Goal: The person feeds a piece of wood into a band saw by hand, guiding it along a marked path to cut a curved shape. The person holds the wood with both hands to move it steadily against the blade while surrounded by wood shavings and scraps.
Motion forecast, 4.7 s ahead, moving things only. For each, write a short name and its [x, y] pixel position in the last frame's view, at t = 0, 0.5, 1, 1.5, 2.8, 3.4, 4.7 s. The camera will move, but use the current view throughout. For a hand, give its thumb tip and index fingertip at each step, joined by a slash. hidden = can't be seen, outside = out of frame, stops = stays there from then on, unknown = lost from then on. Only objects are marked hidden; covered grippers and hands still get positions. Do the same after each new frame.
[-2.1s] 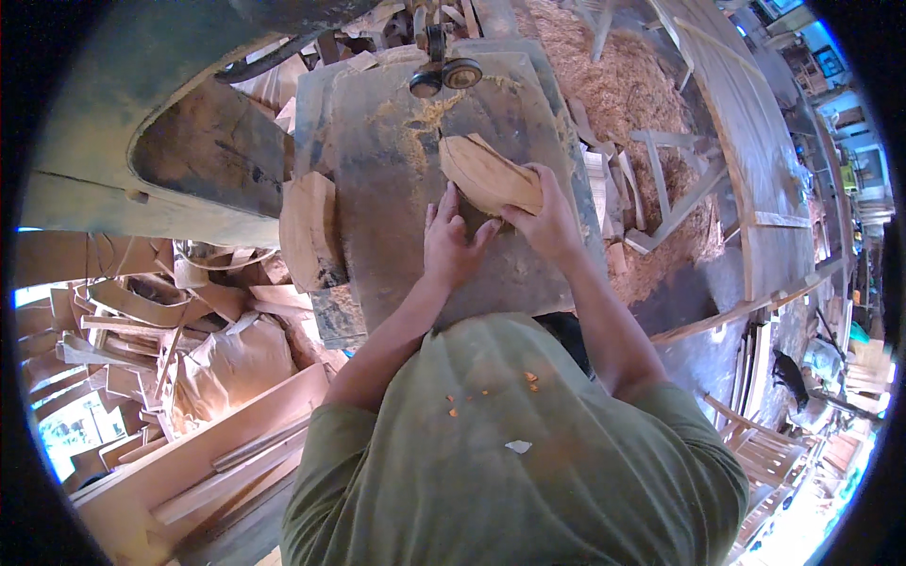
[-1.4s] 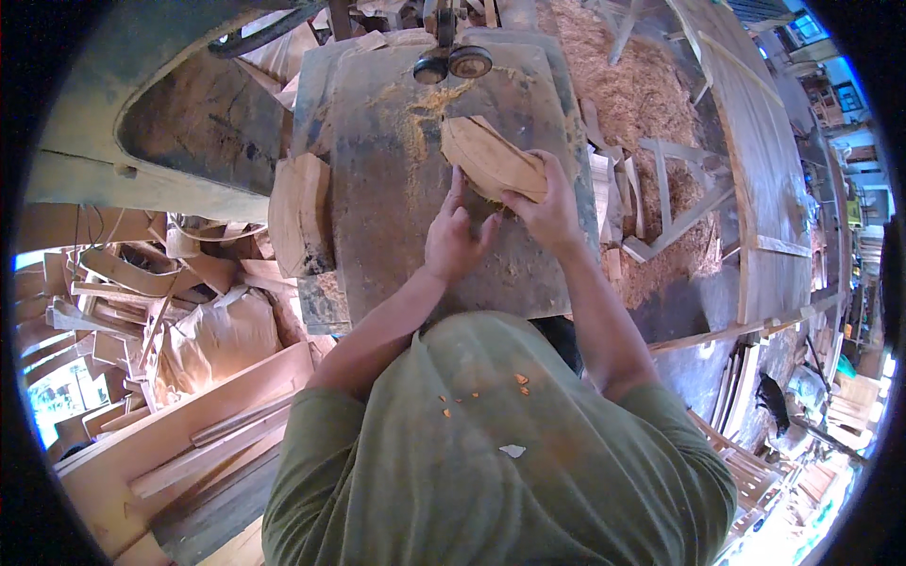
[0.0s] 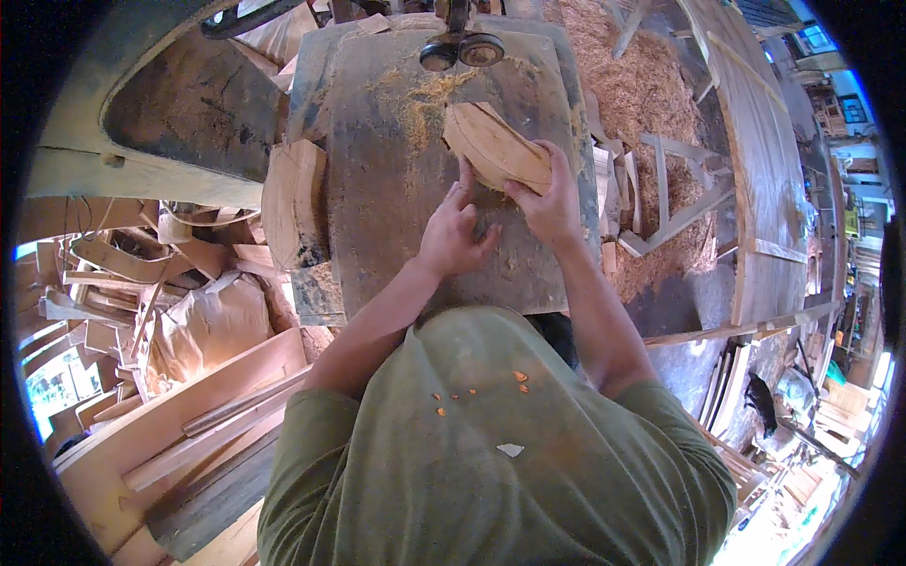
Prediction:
left hand: [492, 232]/[469, 226] [494, 231]/[471, 225] [491, 226]/[470, 221] [495, 240]/[470, 234] [494, 238]/[467, 235] [495, 234]/[470, 230] [486, 225]/[477, 207]

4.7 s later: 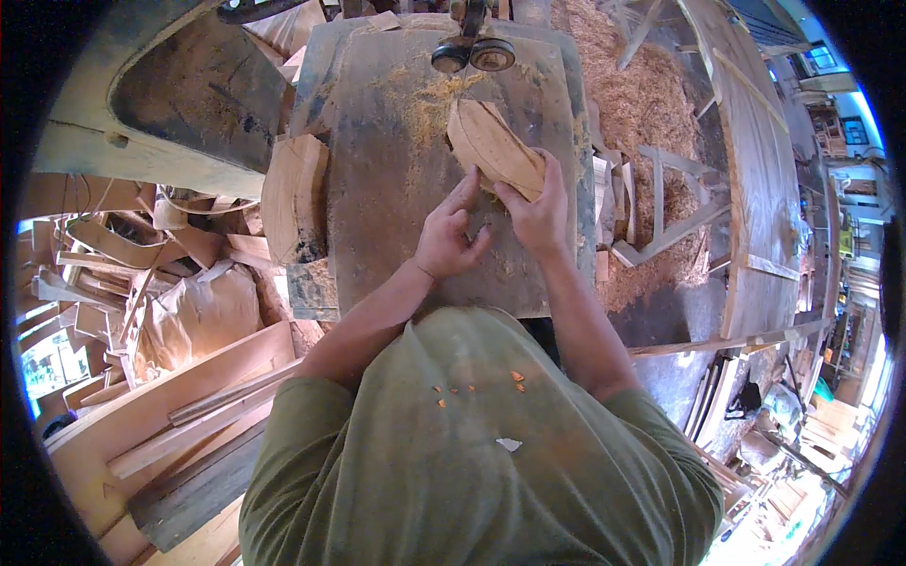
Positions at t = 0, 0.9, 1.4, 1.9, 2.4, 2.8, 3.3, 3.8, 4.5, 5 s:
left hand: [485, 228]/[476, 210] [491, 236]/[466, 226] [489, 236]/[466, 228] [489, 236]/[468, 223] [488, 232]/[467, 226] [488, 231]/[465, 227] [490, 232]/[470, 226] [491, 229]/[471, 219] [483, 234]/[465, 224] [488, 236]/[477, 218]
right hand: [498, 182]/[531, 151] [496, 177]/[531, 147] [493, 177]/[531, 147] [492, 175]/[529, 148] [488, 176]/[529, 147] stops

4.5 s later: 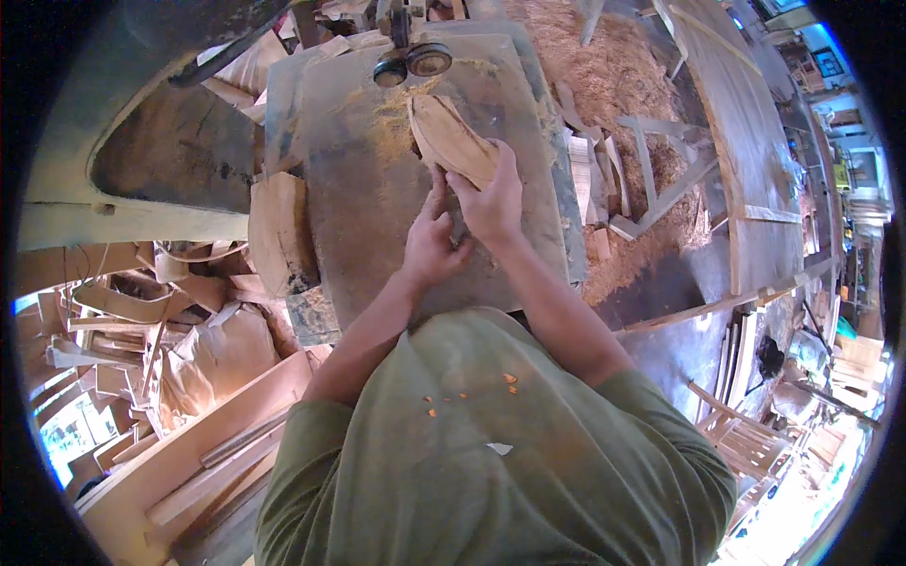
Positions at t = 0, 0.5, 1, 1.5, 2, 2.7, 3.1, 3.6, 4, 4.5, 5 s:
curved wooden block with marked lines: [453, 140] [455, 138] [455, 136] [453, 134] [454, 133] [476, 125] [495, 148] [486, 155] [475, 174] [474, 171] [454, 144]
thin wood offcut strip: hidden hidden hidden hidden hidden [418, 147] [419, 151] [380, 235] hidden hidden hidden
left hand: [467, 234]/[447, 227] [472, 234]/[458, 219] [474, 232]/[455, 226] [476, 229]/[459, 218] [475, 223]/[466, 203] [398, 203]/[393, 202] [431, 177]/[415, 183] [379, 263]/[369, 273] [223, 380]/[229, 389] [427, 280]/[408, 263] [464, 213]/[447, 190]
right hand: [451, 174]/[487, 142] [454, 171]/[488, 142] [458, 171]/[493, 140] [453, 169]/[493, 138] [449, 166]/[492, 137] [497, 148]/[505, 107] [501, 179]/[531, 147] [489, 192]/[528, 153] [492, 226]/[507, 180] [489, 237]/[509, 147] [479, 204]/[473, 132]

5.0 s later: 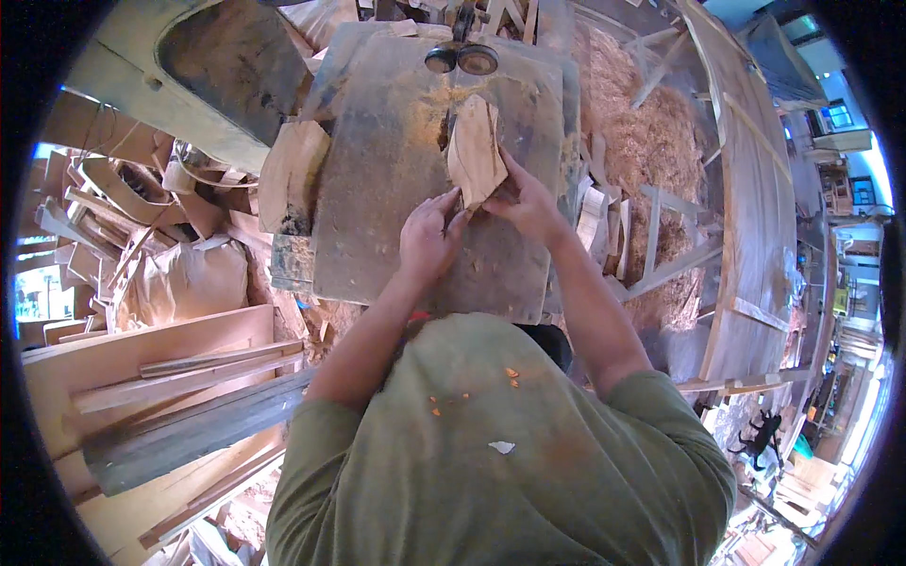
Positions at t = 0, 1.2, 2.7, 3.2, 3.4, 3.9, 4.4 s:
curved wooden block with marked lines: [476, 150] [468, 137] stops
left hand: [464, 216]/[455, 190] [454, 202]/[455, 191] [447, 200]/[447, 182] stops
right hand: [480, 210]/[497, 145] [457, 194]/[483, 142] [451, 190]/[477, 144] [449, 189]/[483, 137] unknown

